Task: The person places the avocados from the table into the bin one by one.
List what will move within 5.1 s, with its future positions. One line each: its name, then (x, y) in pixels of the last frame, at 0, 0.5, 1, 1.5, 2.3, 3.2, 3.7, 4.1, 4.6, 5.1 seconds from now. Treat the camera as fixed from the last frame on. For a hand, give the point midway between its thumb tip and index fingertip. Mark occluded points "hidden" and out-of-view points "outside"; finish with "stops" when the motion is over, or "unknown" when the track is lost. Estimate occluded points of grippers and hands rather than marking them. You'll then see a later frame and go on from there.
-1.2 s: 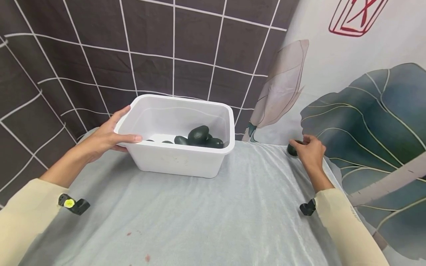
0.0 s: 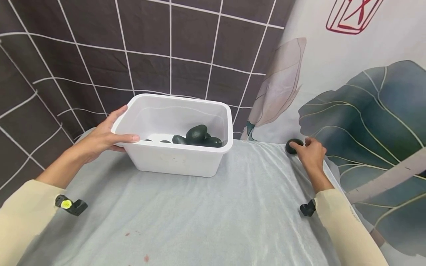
dark green avocado: (294, 146) (294, 147) (294, 146) (295, 146) (297, 147) (292, 141) (291, 135) (283, 129) (271, 118) (264, 111)
right hand: (304, 140) (303, 143) (300, 146) (300, 146) (304, 146) (299, 139) (296, 134) (289, 127) (276, 117) (268, 110)

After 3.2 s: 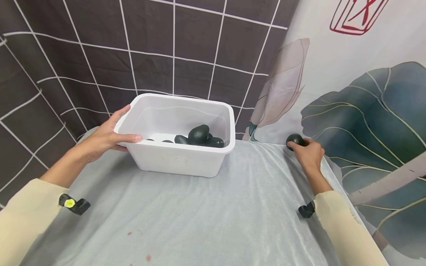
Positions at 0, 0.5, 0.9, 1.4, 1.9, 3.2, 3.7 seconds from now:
dark green avocado: (295, 142) (293, 136) (286, 129) (274, 119) (266, 112) (240, 104) hidden
right hand: (302, 140) (298, 135) (291, 128) (279, 117) (271, 111) (245, 103) unknown

